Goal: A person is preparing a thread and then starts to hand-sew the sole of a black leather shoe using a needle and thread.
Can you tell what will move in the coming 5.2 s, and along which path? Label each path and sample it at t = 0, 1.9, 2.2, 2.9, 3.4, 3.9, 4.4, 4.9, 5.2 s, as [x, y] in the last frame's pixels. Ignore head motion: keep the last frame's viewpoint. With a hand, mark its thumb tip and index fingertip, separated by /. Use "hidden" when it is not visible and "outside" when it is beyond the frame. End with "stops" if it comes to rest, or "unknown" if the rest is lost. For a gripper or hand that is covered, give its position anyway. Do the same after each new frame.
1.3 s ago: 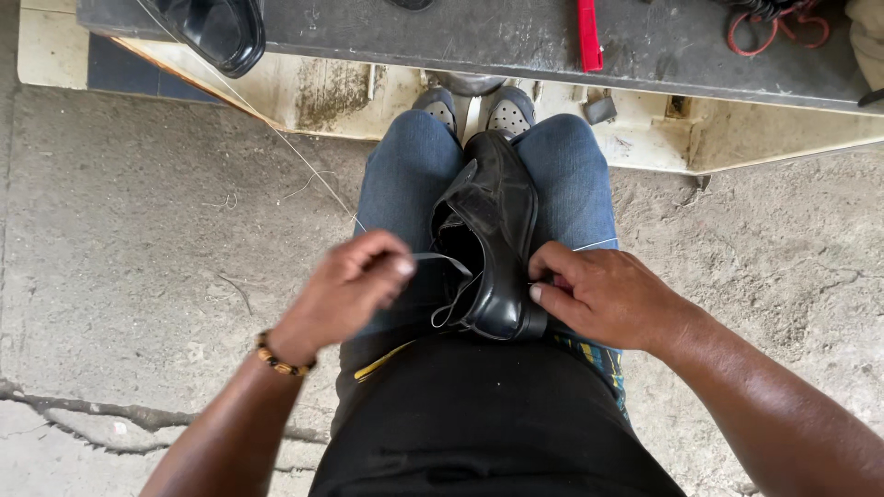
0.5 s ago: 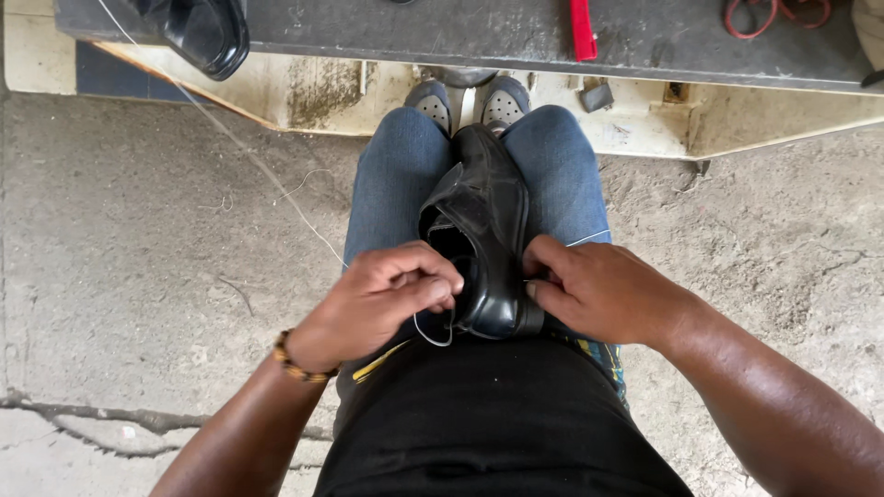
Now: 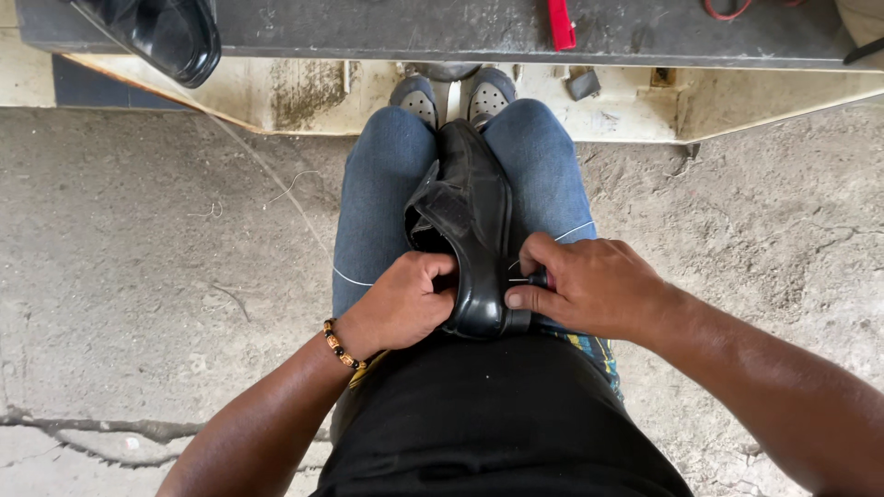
stitching awl: [539, 279] hidden hidden [569, 281] [548, 287] [558, 297] [542, 303] stops
long white thread: [362, 282] hidden [556, 255] [528, 265] [519, 277] [545, 263] stops
left hand: [460, 301]/[475, 303] [384, 261]/[388, 242] [436, 290]/[435, 278] [436, 296]/[447, 279] [427, 294]/[401, 306] [492, 315]/[501, 296] [493, 323]/[495, 293] stops

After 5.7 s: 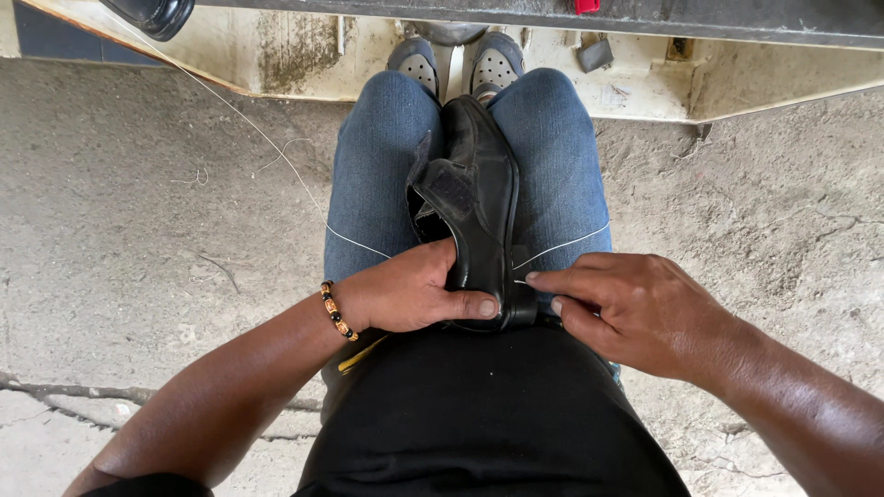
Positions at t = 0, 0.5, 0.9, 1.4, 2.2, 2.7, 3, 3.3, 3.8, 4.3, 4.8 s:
stitching awl: [544, 291] [543, 291] [535, 292] [543, 282] [545, 276] [570, 264] [599, 279] [561, 269] [563, 281] [591, 282] [616, 283]
long white thread: [550, 250] [550, 250] [550, 250] [550, 250] [381, 210] [533, 248] [547, 265] [398, 234] [397, 237] [553, 261] [550, 266]
left hand: [497, 315]/[493, 299] [500, 314]/[501, 280] [499, 315]/[501, 277] [499, 304]/[463, 267] [456, 286]/[488, 269] [468, 280]/[471, 279] [402, 252]/[391, 263] [304, 211]/[291, 225] [299, 213]/[290, 227] [360, 243]/[355, 219] [428, 308]/[388, 323]
right hand: [560, 310]/[532, 287] [548, 302]/[531, 293] [534, 301]/[519, 291] [531, 303]/[531, 285] [521, 304]/[535, 282] [556, 304]/[576, 257] [620, 280]/[590, 280] [553, 287]/[544, 269] [560, 290]/[549, 276] [719, 296]/[689, 281] [602, 305]/[598, 238]

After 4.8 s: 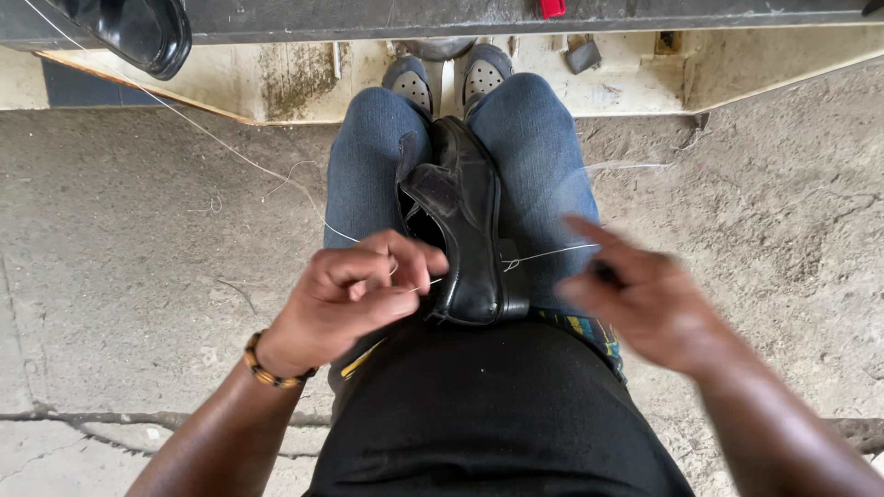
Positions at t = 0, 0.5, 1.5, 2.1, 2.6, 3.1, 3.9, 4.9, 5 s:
stitching awl: [605, 272] [544, 285] [539, 294] [539, 297] [527, 294] [519, 295] [538, 270] [547, 277] [564, 268]
long white thread: [532, 257] [516, 279] [537, 265] [537, 265] [537, 265] [537, 265] [421, 269] [384, 222] [531, 260]
left hand: [415, 303]/[378, 320] [416, 311]/[391, 315] [490, 312]/[493, 280] [493, 311]/[497, 275] [490, 313]/[492, 281] [490, 314]/[488, 285] [382, 282]/[391, 282] [464, 294]/[496, 279] [470, 293]/[493, 283]
right hand: [592, 294]/[585, 230] [504, 323]/[551, 308] [550, 316]/[527, 288] [539, 309]/[519, 297] [523, 304]/[512, 298] [520, 306]/[525, 297] [536, 292]/[538, 275] [526, 301]/[550, 277] [522, 302]/[571, 275]

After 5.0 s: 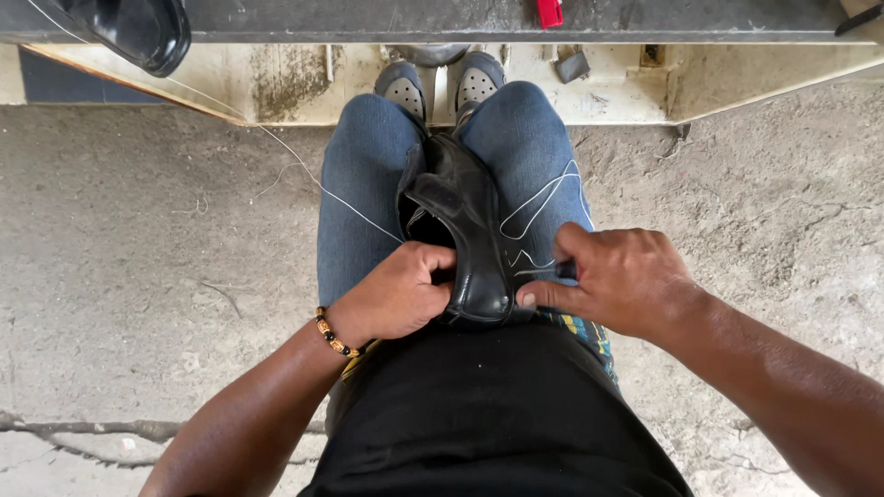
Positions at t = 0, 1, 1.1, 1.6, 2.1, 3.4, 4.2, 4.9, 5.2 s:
stitching awl: [561, 269] [554, 269] [562, 270] [557, 282] [567, 289] [558, 281] stops
long white thread: [528, 261] [400, 250] stops
left hand: [468, 293]/[492, 284] [344, 241]/[348, 223] [344, 241]/[347, 223] [344, 244]/[352, 228] [343, 247]/[349, 231] [341, 245]/[348, 228] stops
right hand: [520, 302]/[567, 276] [549, 281]/[532, 268] [552, 284]/[536, 268] [561, 297]/[546, 286] [556, 308]/[542, 293] [556, 297]/[542, 280] [555, 299]/[544, 277] [556, 301]/[541, 284] [557, 292]/[543, 277]

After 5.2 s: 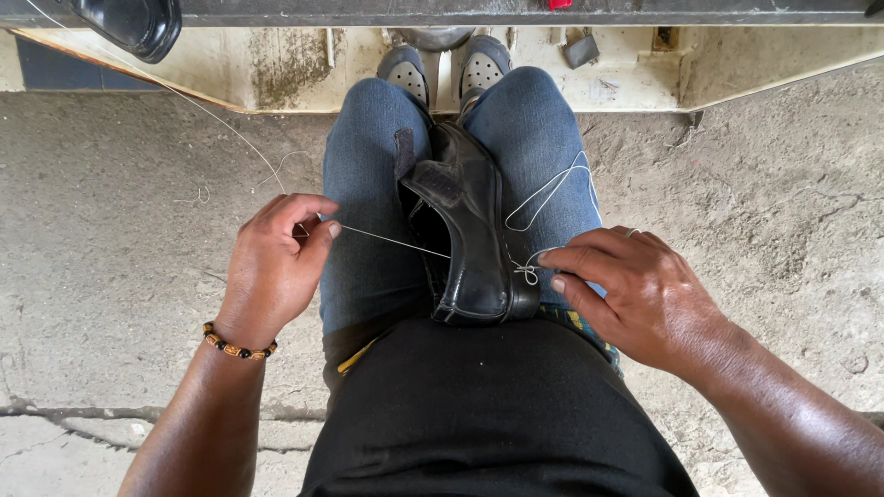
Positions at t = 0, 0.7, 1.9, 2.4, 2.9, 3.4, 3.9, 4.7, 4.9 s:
stitching awl: [558, 271] [635, 299] hidden [626, 297] [563, 278] [658, 240] [567, 289] [546, 289] [542, 295]
long white thread: [395, 242] [392, 243] [551, 243] [534, 271] [524, 274] [542, 252] [556, 249] stops
left hand: [331, 236]/[338, 219] [332, 239]/[334, 222] [448, 289]/[448, 274] [425, 289]/[429, 277] [427, 275]/[388, 290] [342, 254]/[341, 254] [494, 315]/[492, 285] [499, 309]/[499, 283] [497, 313]/[498, 275]
right hand: [558, 286]/[544, 270] [655, 301]/[624, 302] outside [645, 298]/[648, 337] [502, 307]/[553, 295] [611, 242]/[627, 228] [573, 321]/[555, 281] [564, 307]/[533, 283] [558, 306]/[530, 289]

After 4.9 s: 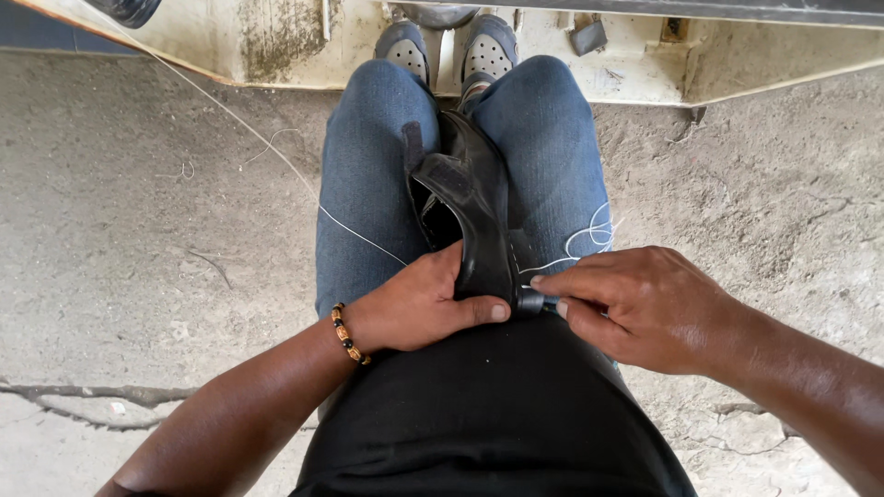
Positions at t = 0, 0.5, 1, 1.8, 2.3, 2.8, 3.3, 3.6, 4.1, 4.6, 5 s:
stitching awl: [550, 298] [534, 297] [543, 288] [557, 274] [584, 270] [609, 270] [577, 268] [586, 297] [572, 267] [577, 279] hidden
long white thread: [557, 261] [557, 261] [557, 261] [330, 243] [553, 258] [554, 263] [393, 233] [421, 243] [533, 262] [537, 274] [563, 259]
left hand: [505, 316]/[505, 275] [502, 314]/[505, 267] [501, 314]/[504, 268] [452, 269]/[468, 262] [481, 283]/[505, 279] [416, 255]/[431, 240] [320, 228]/[324, 211] [391, 256]/[396, 242] [460, 286]/[467, 277] [457, 286]/[464, 276] [454, 286]/[463, 271]
right hand: [566, 310]/[538, 291] [539, 307]/[515, 293] [524, 314]/[538, 302] [548, 294]/[555, 276] [543, 302]/[601, 269] [630, 265]/[597, 272] [570, 283]/[559, 262] [584, 322]/[574, 295] [569, 285]/[557, 266] [573, 296]/[560, 276] [680, 302]/[662, 297]

